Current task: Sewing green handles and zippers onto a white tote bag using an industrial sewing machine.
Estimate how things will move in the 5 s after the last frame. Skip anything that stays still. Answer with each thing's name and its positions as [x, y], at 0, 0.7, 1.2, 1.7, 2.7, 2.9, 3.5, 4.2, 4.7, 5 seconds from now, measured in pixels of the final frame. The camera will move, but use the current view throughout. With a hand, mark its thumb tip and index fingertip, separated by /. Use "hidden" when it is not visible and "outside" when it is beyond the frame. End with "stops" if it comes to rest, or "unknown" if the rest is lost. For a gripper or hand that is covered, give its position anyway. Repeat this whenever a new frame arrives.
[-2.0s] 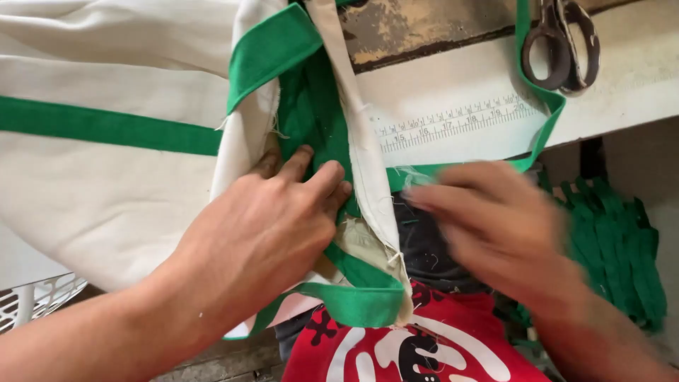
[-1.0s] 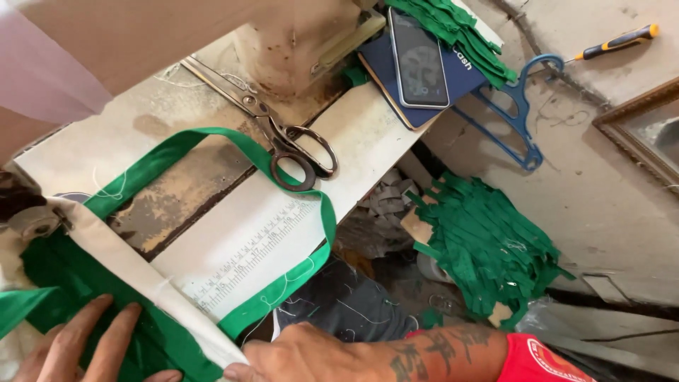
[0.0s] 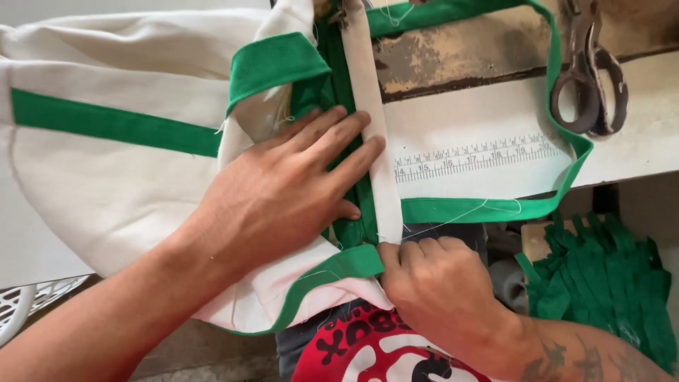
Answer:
white tote bag with green handles: [207, 149] [212, 141] [214, 141] [211, 143] [205, 127] [204, 115] [189, 88] [195, 132] [194, 130] [199, 114]
left hand: [353, 215]/[375, 142] [352, 203]/[365, 146] [329, 68]/[319, 38] [366, 128]/[327, 68] [352, 136]/[314, 42] [345, 120]/[308, 17] [353, 103]/[332, 61] [305, 137]/[341, 85] [326, 191]/[349, 149] [326, 90]/[347, 68]
right hand: [406, 262]/[403, 272] [415, 197]/[434, 183] [365, 173]/[346, 95] [365, 171]/[353, 89] [367, 158]/[351, 90] [360, 140]/[345, 75] [356, 111]/[341, 40] [392, 199]/[424, 219] [402, 195]/[435, 222] [396, 196]/[433, 222]

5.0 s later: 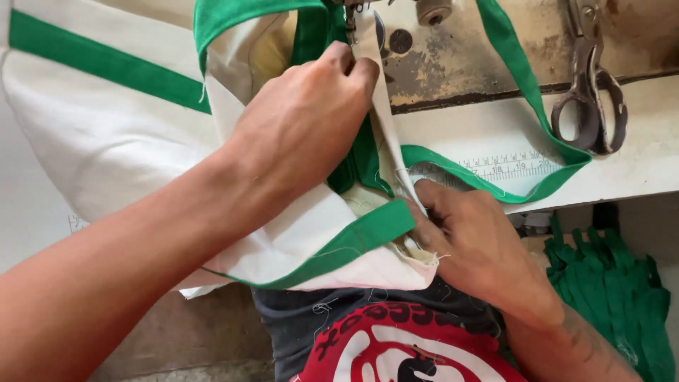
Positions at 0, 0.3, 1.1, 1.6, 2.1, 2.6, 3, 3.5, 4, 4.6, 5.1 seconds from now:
white tote bag with green handles: [212, 117] [227, 133] [236, 139] [226, 137] [222, 139] [224, 141] [225, 133] [222, 134] [229, 134] [233, 122] [226, 120]
left hand: [336, 98]/[357, 77] [396, 259]/[418, 244] [337, 192]/[361, 166] [304, 209]/[348, 177] [325, 196]/[349, 166] [333, 202]/[349, 181] [325, 206]/[367, 176] [319, 210]/[366, 175] [322, 205]/[357, 168] [330, 177]/[357, 155] [329, 177]/[370, 148]
right hand: [400, 203]/[436, 229] [397, 209]/[436, 228] [410, 210]/[452, 235] [376, 224]/[394, 231] [394, 218]/[424, 240] [399, 231]/[397, 244] [428, 234]/[469, 160] [373, 191]/[365, 133] [374, 199]/[364, 134] [371, 199]/[389, 102] [374, 196]/[376, 116]

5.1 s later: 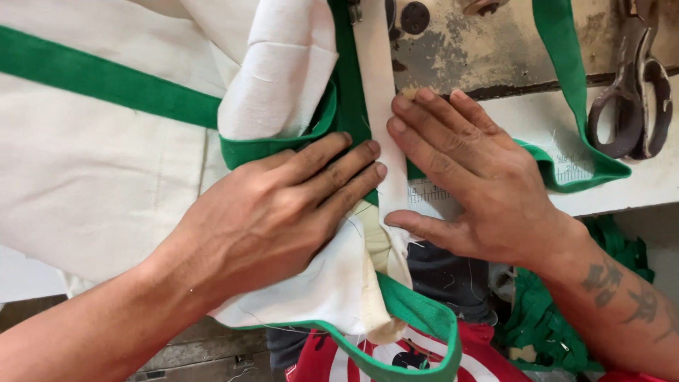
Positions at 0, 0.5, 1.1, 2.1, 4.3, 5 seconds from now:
white tote bag with green handles: [202, 133] [199, 141] [191, 112] [150, 10] [113, 50] [102, 97]
left hand: [332, 200]/[382, 164] [341, 200]/[369, 167] [338, 182]/[362, 156] [312, 60]/[341, 27] [266, 289]/[267, 208] [163, 158]/[198, 175]
right hand: [384, 218]/[390, 126] [383, 220]/[379, 152] [383, 204]/[370, 142] [371, 87]/[363, 60] [615, 135]/[650, 94] [450, 200]/[418, 180]

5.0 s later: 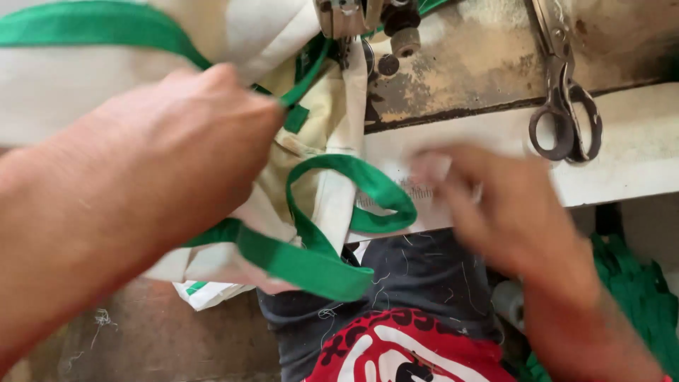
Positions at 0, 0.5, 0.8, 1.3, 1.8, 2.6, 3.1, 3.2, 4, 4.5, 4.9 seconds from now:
white tote bag with green handles: [186, 111] [189, 137] [204, 150] [215, 169] [225, 174] [219, 161] [214, 147] [212, 144] [220, 213] [262, 208] [268, 202]
left hand: [217, 150]/[237, 166] [289, 245]/[344, 194] [309, 245]/[376, 225] [363, 221]/[347, 156] [362, 163]/[344, 95] [343, 174]/[349, 101] [336, 157]/[354, 97] [334, 151]/[352, 90] [317, 321]/[309, 338] [387, 177]/[392, 162] [334, 165]/[348, 120]

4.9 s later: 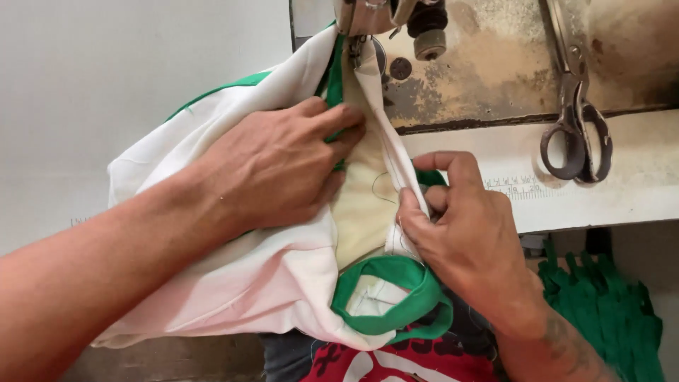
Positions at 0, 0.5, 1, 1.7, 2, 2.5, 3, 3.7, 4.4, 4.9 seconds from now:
white tote bag with green handles: [271, 207] [261, 206] [257, 199] [248, 190] [238, 188] [230, 169] [225, 158] [227, 161] [249, 214] [252, 224]
left hand: [344, 173]/[361, 126] [371, 206]/[377, 135] [355, 194]/[370, 124] [343, 196]/[364, 132] [333, 182]/[356, 128] [328, 156]/[351, 94] [317, 143]/[349, 80] [195, 98]/[143, 128] [214, 275]/[266, 263] [223, 246]/[242, 205]
right hand: [409, 198]/[424, 171] [384, 201]/[393, 196] [383, 207]/[386, 187] [367, 163]/[360, 118] [362, 164]/[357, 117] [366, 126]/[360, 87] [362, 118]/[356, 68] [486, 131]/[489, 109] [329, 347]/[291, 338] [304, 161]/[294, 107]

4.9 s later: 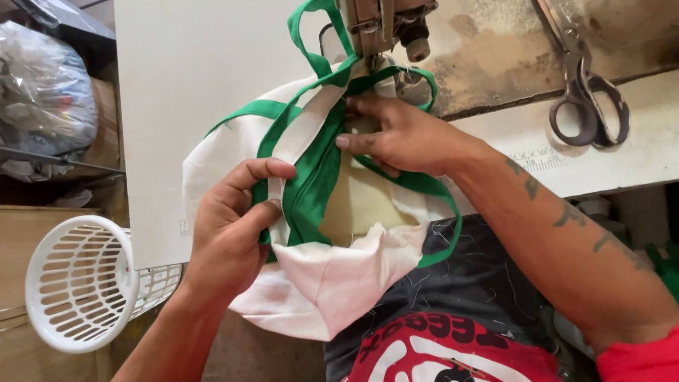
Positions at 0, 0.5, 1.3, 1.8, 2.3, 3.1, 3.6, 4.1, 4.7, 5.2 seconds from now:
white tote bag with green handles: [302, 191] [295, 200] [301, 210] [301, 208] [300, 202] [295, 188] [299, 194] [305, 198] [311, 195] [313, 198]
left hand: [283, 205]/[294, 173] [312, 239]/[335, 184] [356, 233]/[341, 232] [349, 237]/[343, 235] [337, 222]/[352, 203] [333, 227]/[371, 181] [367, 263]/[377, 255] [386, 244]/[385, 222] [398, 240]/[393, 227] [402, 249]/[396, 231]

